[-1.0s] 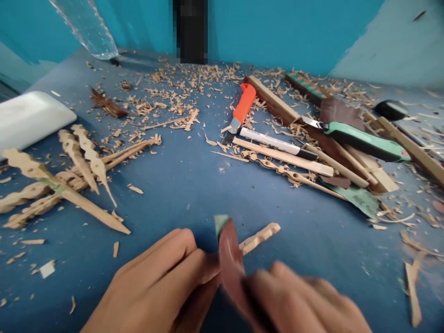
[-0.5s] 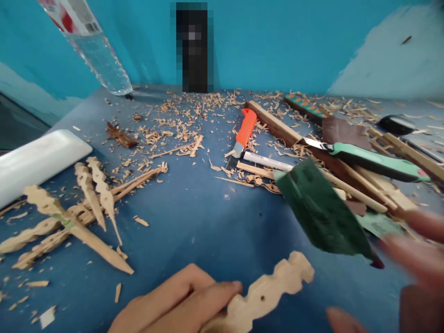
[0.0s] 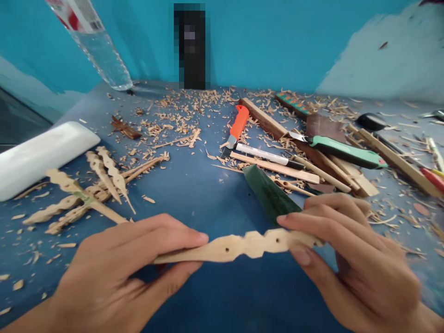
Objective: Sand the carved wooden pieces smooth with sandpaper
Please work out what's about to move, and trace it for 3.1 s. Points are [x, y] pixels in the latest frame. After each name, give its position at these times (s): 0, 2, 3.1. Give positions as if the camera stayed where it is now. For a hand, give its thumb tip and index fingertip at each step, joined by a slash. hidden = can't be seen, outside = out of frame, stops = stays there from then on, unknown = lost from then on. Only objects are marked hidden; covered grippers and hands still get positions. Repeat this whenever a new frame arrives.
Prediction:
left hand: [191, 255]/[198, 245] [160, 247]/[165, 252] unknown
right hand: [296, 235]/[282, 226] [315, 229]/[331, 244] [281, 217]/[285, 199]

